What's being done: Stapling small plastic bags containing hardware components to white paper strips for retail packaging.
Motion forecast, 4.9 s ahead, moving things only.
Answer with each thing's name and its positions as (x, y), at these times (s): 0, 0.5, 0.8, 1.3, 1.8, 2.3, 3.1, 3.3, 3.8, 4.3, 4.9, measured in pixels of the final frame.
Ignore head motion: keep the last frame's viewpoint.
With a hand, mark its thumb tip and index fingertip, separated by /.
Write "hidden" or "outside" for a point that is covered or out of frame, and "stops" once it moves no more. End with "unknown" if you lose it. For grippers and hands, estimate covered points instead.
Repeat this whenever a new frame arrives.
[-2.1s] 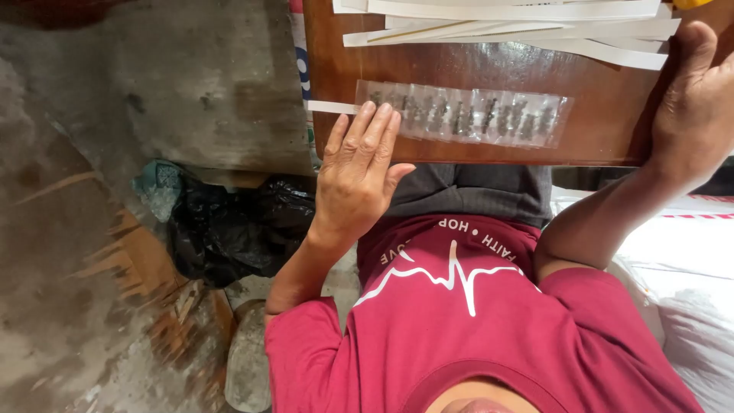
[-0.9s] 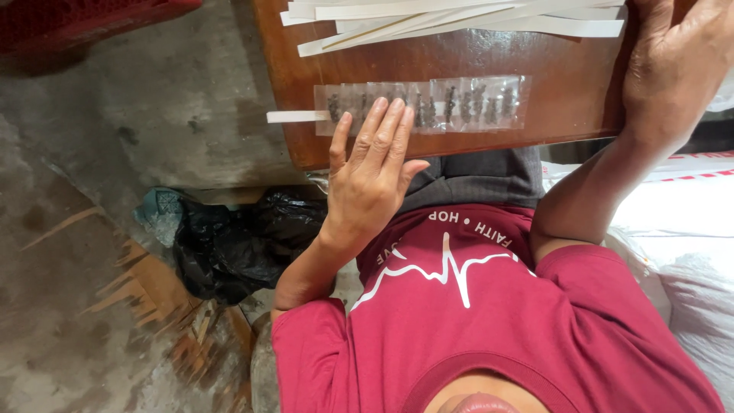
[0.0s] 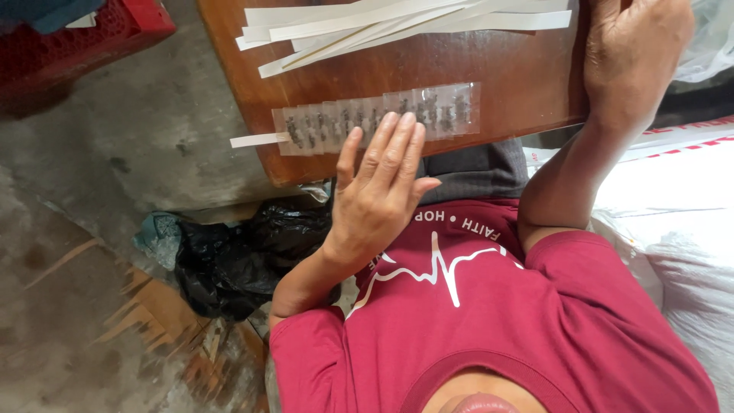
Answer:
paper strip with a row of small clear bags: (374, 117) (374, 117) (374, 117) (374, 117) (374, 117) (362, 106) (381, 116) (386, 118) (391, 129) (394, 139) (390, 190)
left hand: (442, 178)/(423, 127) (447, 166)/(426, 119) (450, 163)/(431, 120) (457, 161)/(449, 122) (455, 169)/(474, 127) (245, 118)/(227, 127) (290, 112)/(278, 115) (289, 105)/(282, 106) (295, 122)/(292, 112) (306, 126)/(303, 124) (369, 171)/(375, 165)
right hand: outside/(635, 22) outside/(632, 19) outside/(632, 19) outside/(631, 20) outside outside outside outside outside outside outside

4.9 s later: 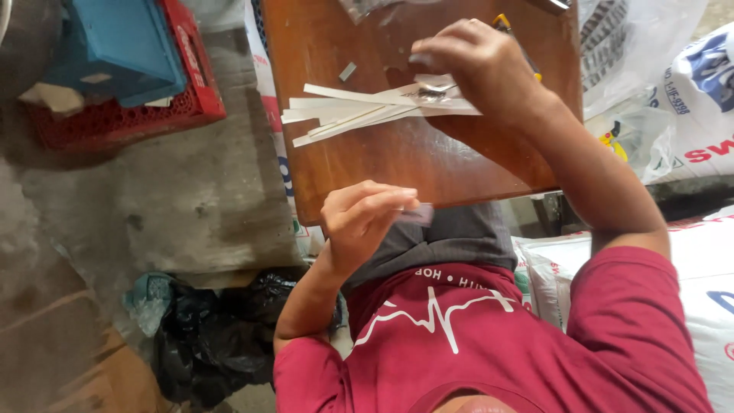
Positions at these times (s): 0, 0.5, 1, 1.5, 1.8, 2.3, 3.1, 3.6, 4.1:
paper strip with a row of small clear bags: (415, 215) (449, 125) (445, 107) (450, 122) (453, 130) (460, 125) (453, 126) stops
small clear bag of dark pieces: hidden (467, 8) outside (457, 36) (453, 46) (476, 43) (469, 41) stops
left hand: (404, 198)/(409, 192) (445, 23)/(447, 12) outside (448, 0)/(448, 1) (456, 7)/(462, 1) (469, 67)/(466, 21) (461, 49)/(461, 40) stops
right hand: (431, 69)/(417, 51) outside (499, 2)/outside (465, 22)/(462, 21) (451, 39)/(462, 35) (474, 34)/(473, 38) (473, 25)/(472, 32) (472, 26)/(475, 30) (465, 29)/(470, 32)

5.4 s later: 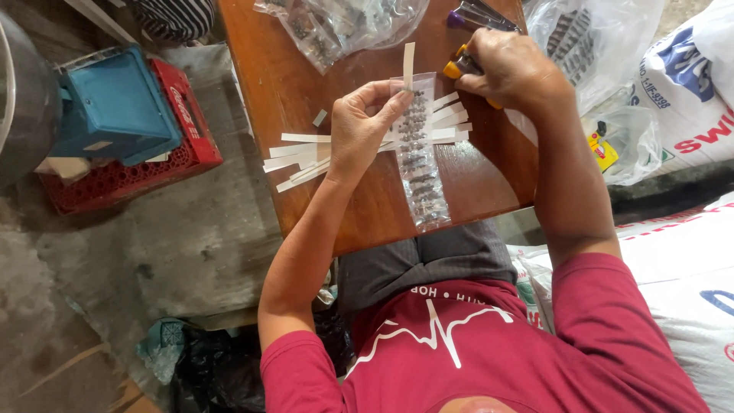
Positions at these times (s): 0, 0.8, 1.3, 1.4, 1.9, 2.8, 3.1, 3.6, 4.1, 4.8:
paper strip with a row of small clear bags: (417, 154) (421, 162) (420, 163) (420, 162) (421, 162) (418, 162) (416, 158) (389, 139) (334, 155) (407, 137)
yellow stapler: (468, 73) (453, 85) (441, 89) (442, 88) (438, 88) (424, 87) (430, 83) (471, 79) (469, 77) (465, 72)
small clear bag of dark pieces: hidden hidden hidden hidden hidden hidden hidden hidden (401, 125) (455, 49)
small clear bag of dark pieces: (415, 91) (416, 98) hidden hidden hidden hidden hidden (386, 76) (316, 124) (393, 70)
left hand: (410, 97)/(409, 87) (417, 99)/(414, 86) (417, 101)/(415, 88) (417, 101)/(416, 88) (412, 101)/(411, 88) (408, 100)/(407, 86) (409, 99)/(408, 84) (371, 84)/(366, 87) (306, 130)/(296, 133) (386, 77)/(367, 55)
right hand: (459, 79)/(480, 59) (430, 115)/(423, 72) (424, 113)/(414, 78) (423, 114)/(415, 79) (416, 108)/(412, 80) (407, 99)/(409, 80) (413, 107)/(409, 68) (456, 99)/(480, 68) (405, 114)/(406, 93) (457, 46)/(465, 9)

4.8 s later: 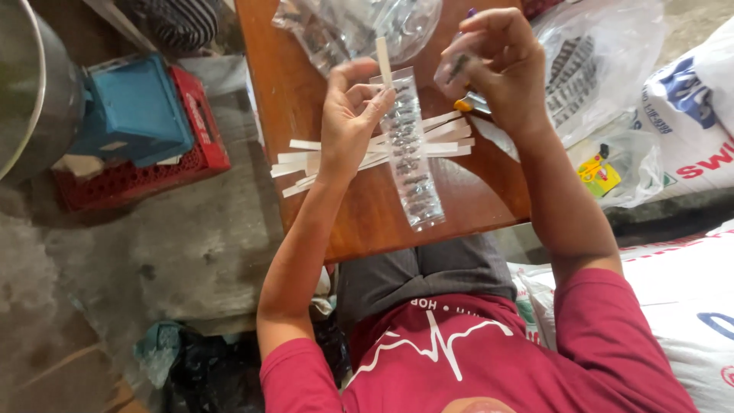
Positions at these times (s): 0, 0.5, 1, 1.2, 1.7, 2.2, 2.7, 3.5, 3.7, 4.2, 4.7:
paper strip with a row of small clear bags: (408, 149) (419, 157) (412, 157) (415, 154) (420, 154) (421, 154) stops
yellow stapler: (475, 107) (475, 107) (475, 107) (475, 107) (475, 107) (475, 107) (475, 107) (475, 107) (475, 107) (479, 94) (492, 47)
small clear bag of dark pieces: (455, 69) (429, 85) (410, 92) (444, 75) (416, 92) (419, 92) (419, 96) stops
left hand: (390, 92)/(374, 72) (401, 89)/(413, 83) (403, 95)/(404, 93) (410, 104)/(386, 65) (420, 108)/(390, 58) (400, 104)/(406, 71) (413, 101)/(415, 95) (418, 104)/(418, 91) (417, 104)/(417, 93) stops
right hand: (458, 66)/(465, 33) (418, 81)/(436, 67) (419, 87)/(421, 79) (450, 62)/(458, 59) (415, 80)/(430, 77) (416, 80)/(426, 80) (431, 65)/(429, 72) (417, 85)/(423, 87) (418, 86)/(425, 87) (470, 115)/(482, 82) (479, 70)/(481, 35)

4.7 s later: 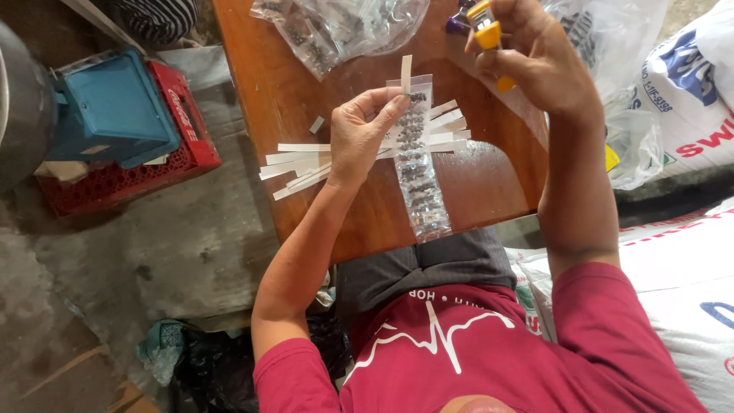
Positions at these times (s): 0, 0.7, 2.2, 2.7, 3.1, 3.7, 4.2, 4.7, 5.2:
paper strip with a row of small clear bags: (417, 158) (417, 160) (421, 171) (420, 172) (419, 176) (409, 160) (423, 165) (431, 186) (403, 164)
yellow stapler: (489, 37) (457, 56) (440, 101) (434, 101) (433, 104) (451, 75) (470, 79) stops
small clear bag of dark pieces: (413, 96) (415, 98) hidden hidden hidden (403, 95) (411, 96) (412, 127) (377, 134)
left hand: (404, 100)/(406, 92) (409, 101)/(409, 92) (417, 111)/(417, 96) (414, 115)/(413, 99) (414, 116)/(412, 100) (395, 100)/(395, 92) (385, 88)/(401, 82) (400, 111)/(402, 105) (366, 129)/(385, 94)
right hand: (475, 61)/(477, 23) (424, 83)/(432, 50) (418, 125)/(412, 91) (411, 118)/(412, 95) (414, 130)/(409, 95) (439, 98)/(435, 60) (418, 157)/(412, 113) (447, 198)/(429, 139) (403, 212)/(400, 173)

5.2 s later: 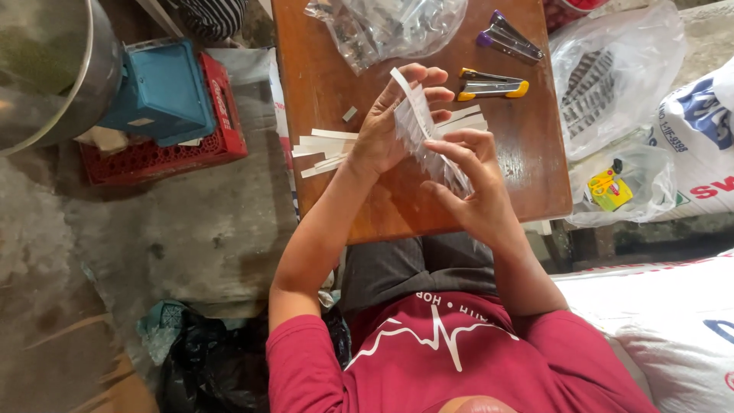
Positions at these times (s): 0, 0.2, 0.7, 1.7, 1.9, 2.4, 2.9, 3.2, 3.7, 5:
paper strip with a row of small clear bags: (431, 138) (432, 128) (442, 122) (465, 148) (464, 149) (462, 153) (457, 156) (458, 159) (455, 163) (456, 166)
small clear bag of dark pieces: (411, 108) (410, 99) (419, 93) (452, 91) (456, 88) (451, 96) (454, 98) (462, 108) stops
left hand: (402, 102)/(422, 74) (414, 87)/(428, 66) (421, 84)/(435, 56) (433, 68)/(443, 84) (444, 79)/(448, 80) (440, 88)/(443, 84) (448, 107)/(449, 101) (453, 116)/(455, 107) (456, 114)/(457, 109) (462, 116)/(458, 110)
right hand: (425, 185)/(428, 144) (428, 171)/(433, 133) (444, 156)/(461, 108) (475, 149)/(462, 116) (475, 149)/(463, 117) (475, 158)/(462, 126) (465, 163)/(460, 127) (485, 108)/(486, 82) (464, 94)/(465, 95) (467, 90)/(470, 96)

